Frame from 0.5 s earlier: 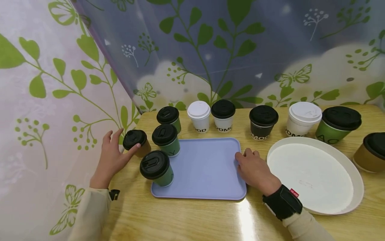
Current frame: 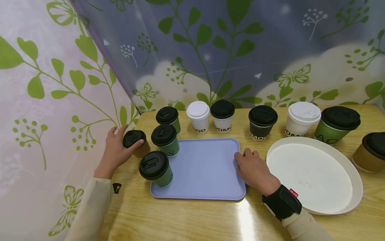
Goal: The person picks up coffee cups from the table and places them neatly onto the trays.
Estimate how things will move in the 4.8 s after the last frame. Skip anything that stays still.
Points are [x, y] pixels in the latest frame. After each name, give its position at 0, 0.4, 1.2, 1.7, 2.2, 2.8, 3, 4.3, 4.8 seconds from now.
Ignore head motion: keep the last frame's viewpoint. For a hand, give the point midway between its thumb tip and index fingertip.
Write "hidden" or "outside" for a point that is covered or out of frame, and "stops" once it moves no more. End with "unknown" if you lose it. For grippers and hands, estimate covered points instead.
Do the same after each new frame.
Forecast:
brown paper cup with black lid: [137, 144] [137, 144] [139, 143] [138, 143] [128, 139] [121, 139] [124, 142] [184, 153] [202, 148]
left hand: [137, 133] [142, 132] [146, 133] [145, 135] [133, 130] [126, 127] [130, 129] [191, 144] [210, 140]

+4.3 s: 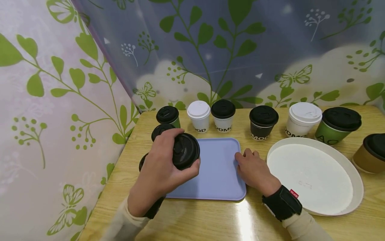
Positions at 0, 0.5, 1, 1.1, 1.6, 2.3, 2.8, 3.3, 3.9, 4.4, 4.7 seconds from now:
brown paper cup with black lid: [185, 153] [203, 148] [225, 138] [227, 137] [219, 132] [194, 138] [196, 145] [197, 141] [196, 135] [194, 132] [193, 131]
left hand: [192, 144] [211, 140] [229, 132] [231, 130] [222, 125] [198, 131] [202, 139] [202, 135] [198, 127] [195, 124] [194, 124]

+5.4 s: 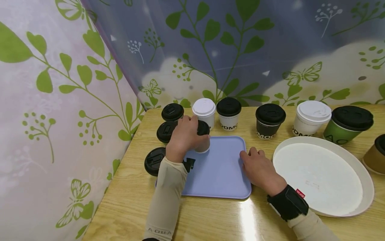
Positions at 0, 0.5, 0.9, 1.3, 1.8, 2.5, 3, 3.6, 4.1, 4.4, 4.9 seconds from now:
left hand: [202, 127] [203, 131] [203, 130] [202, 128] [203, 128] [205, 129] [205, 129] [206, 129] [208, 133] [192, 145] [170, 119]

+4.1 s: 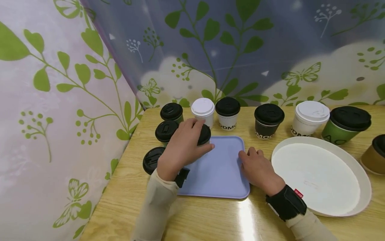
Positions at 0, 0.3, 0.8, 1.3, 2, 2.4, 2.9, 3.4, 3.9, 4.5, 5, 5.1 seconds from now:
green paper cup with black lid: [172, 114] [172, 114] [172, 114] [172, 114] [172, 114] [176, 116] [175, 115] [174, 112] [167, 100] [174, 112] [198, 148] [201, 152]
left hand: [207, 133] [191, 144] [169, 118] [177, 106] [184, 109] [183, 110] [182, 111] [179, 106] [171, 93] [180, 105] [207, 143] [210, 147]

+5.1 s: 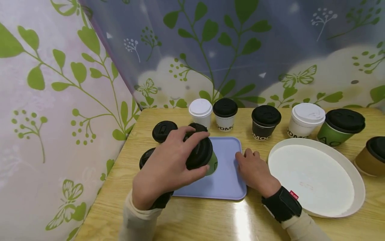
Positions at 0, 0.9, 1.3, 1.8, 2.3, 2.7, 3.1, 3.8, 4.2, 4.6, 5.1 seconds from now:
green paper cup with black lid: [200, 154] [199, 162] [197, 161] [196, 162] stops
left hand: [207, 148] [207, 156] [204, 156] [203, 158] [206, 160] [204, 159] [206, 162] [204, 161] [204, 160] [206, 159] [205, 161]

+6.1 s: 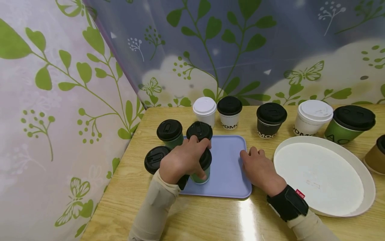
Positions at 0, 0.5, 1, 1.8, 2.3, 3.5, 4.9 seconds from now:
left hand: [207, 161] [207, 161] [208, 162] [208, 162] [209, 158] [204, 113] [209, 104]

